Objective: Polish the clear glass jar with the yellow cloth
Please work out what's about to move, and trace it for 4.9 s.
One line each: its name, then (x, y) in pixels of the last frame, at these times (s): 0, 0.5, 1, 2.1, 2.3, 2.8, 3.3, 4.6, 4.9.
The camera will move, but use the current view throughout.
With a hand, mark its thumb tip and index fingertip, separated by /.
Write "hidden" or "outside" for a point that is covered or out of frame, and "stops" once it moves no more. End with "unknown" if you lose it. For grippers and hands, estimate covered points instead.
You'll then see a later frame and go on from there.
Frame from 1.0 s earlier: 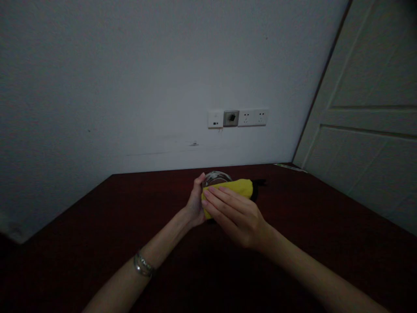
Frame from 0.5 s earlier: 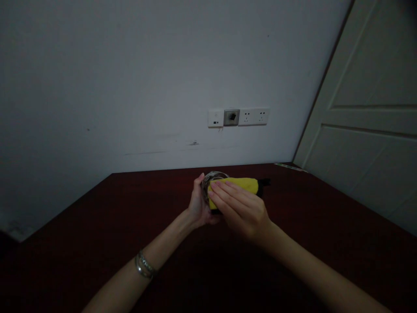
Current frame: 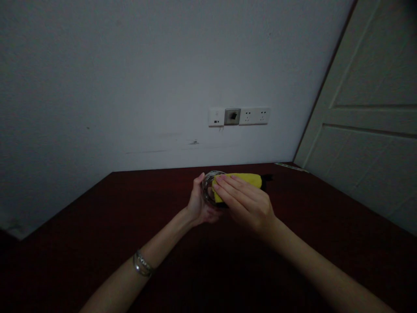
clear glass jar: (215, 189) (217, 183) (212, 189) (209, 181) (210, 181) (208, 183) hidden (217, 189) (216, 187)
yellow cloth with black trim: (238, 186) (232, 195) (237, 187) (228, 203) (230, 200) (232, 196) (240, 188) (233, 192) (229, 196)
left hand: (203, 173)/(219, 196) (204, 172)/(223, 182) (199, 173)/(216, 195) (193, 167)/(218, 179) (193, 167)/(219, 180) (192, 170)/(216, 184) unknown
right hand: (227, 200)/(213, 189) (220, 211)/(206, 200) (228, 197)/(215, 186) (217, 214)/(204, 202) (219, 212)/(205, 201) (221, 207)/(209, 197) (230, 202)/(215, 191) (225, 206)/(211, 195) (221, 213)/(207, 200)

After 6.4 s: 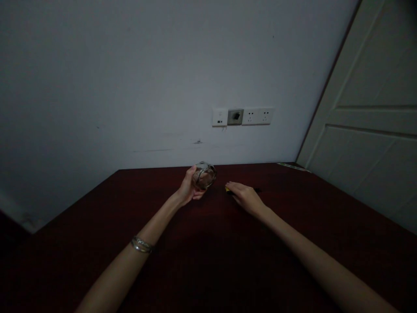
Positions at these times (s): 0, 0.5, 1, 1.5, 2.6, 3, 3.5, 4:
clear glass jar: (204, 176) (204, 180) (210, 192) (209, 184) (270, 180) (301, 190) (296, 196) (295, 198)
yellow cloth with black trim: (238, 190) (237, 195) (237, 197) stops
left hand: (196, 165)/(210, 179) (198, 172)/(209, 186) (210, 204)/(212, 188) (210, 201)/(208, 170) (281, 192)/(269, 177) (315, 203)/(294, 189) (309, 210)/(291, 195) (306, 211)/(288, 198)
right hand: (234, 193)/(225, 187) (221, 210)/(218, 200) (214, 202)/(209, 183) (213, 200)/(215, 176) (281, 193)/(272, 171) (313, 202)/(299, 185) (307, 207)/(297, 192) (303, 209)/(294, 194)

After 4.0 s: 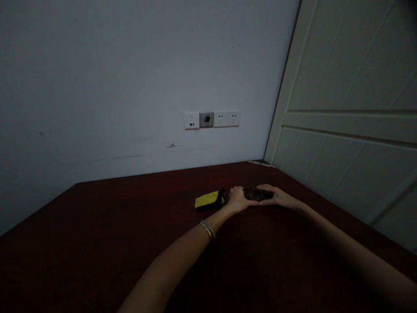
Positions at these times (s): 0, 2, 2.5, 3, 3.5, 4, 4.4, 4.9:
clear glass jar: (254, 195) (250, 202) (250, 202) (250, 202) (250, 202) (253, 200) stops
left hand: (261, 206)/(248, 195) (159, 206)/(157, 201) unknown
right hand: (260, 204)/(254, 190) (189, 213)/(191, 205) (191, 216)/(192, 207) (189, 213)/(189, 201) (254, 202)/(260, 181) (264, 213)/(273, 187) (260, 215)/(269, 188) (263, 214)/(271, 184)

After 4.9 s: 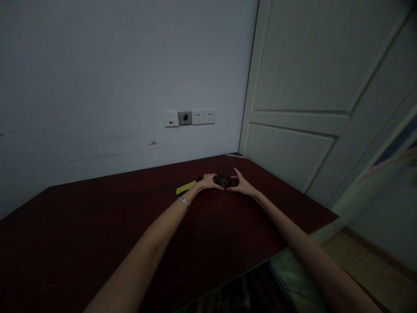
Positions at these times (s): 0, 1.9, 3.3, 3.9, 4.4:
clear glass jar: (222, 181) (144, 188) (107, 212) stops
right hand: (227, 189)/(234, 168) (143, 199)/(150, 169) (103, 226)/(112, 191) (123, 216)/(124, 195) unknown

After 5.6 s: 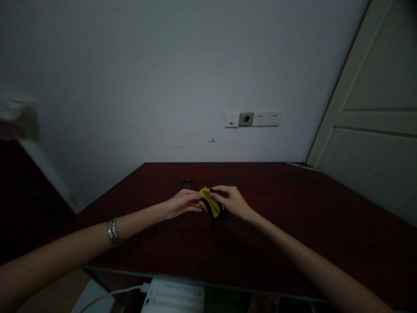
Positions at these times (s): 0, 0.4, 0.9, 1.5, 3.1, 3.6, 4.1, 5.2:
yellow cloth with black trim: (210, 203) (192, 211) (177, 207) stops
left hand: (204, 196)/(206, 199) (176, 199)/(179, 202) (160, 199)/(159, 201) (178, 178)/(177, 179) unknown
right hand: (211, 194)/(207, 192) (207, 196)/(206, 198) (203, 199)/(203, 197) (222, 194)/(222, 189) (244, 195)/(243, 189) unknown

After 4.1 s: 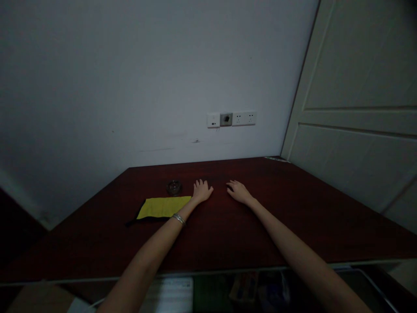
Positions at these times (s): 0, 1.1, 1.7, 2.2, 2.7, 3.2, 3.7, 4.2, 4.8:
yellow cloth with black trim: (164, 208) (166, 209) (174, 207) (176, 204) (172, 192) stops
left hand: (211, 189)/(208, 184) (154, 198)/(156, 193) (152, 199)/(154, 199) (158, 204)/(160, 204) (161, 185)/(160, 183) (163, 185)/(161, 183) (169, 184)/(167, 182) (165, 187)/(165, 184) (155, 194)/(154, 193)
right hand: (226, 189)/(226, 185) (186, 197)/(186, 194) (189, 188)/(189, 185) (191, 185)/(191, 183) (188, 179)/(189, 175) (181, 180)/(183, 177) (175, 181)/(177, 178) (179, 185)/(179, 181) (185, 186)/(184, 180)

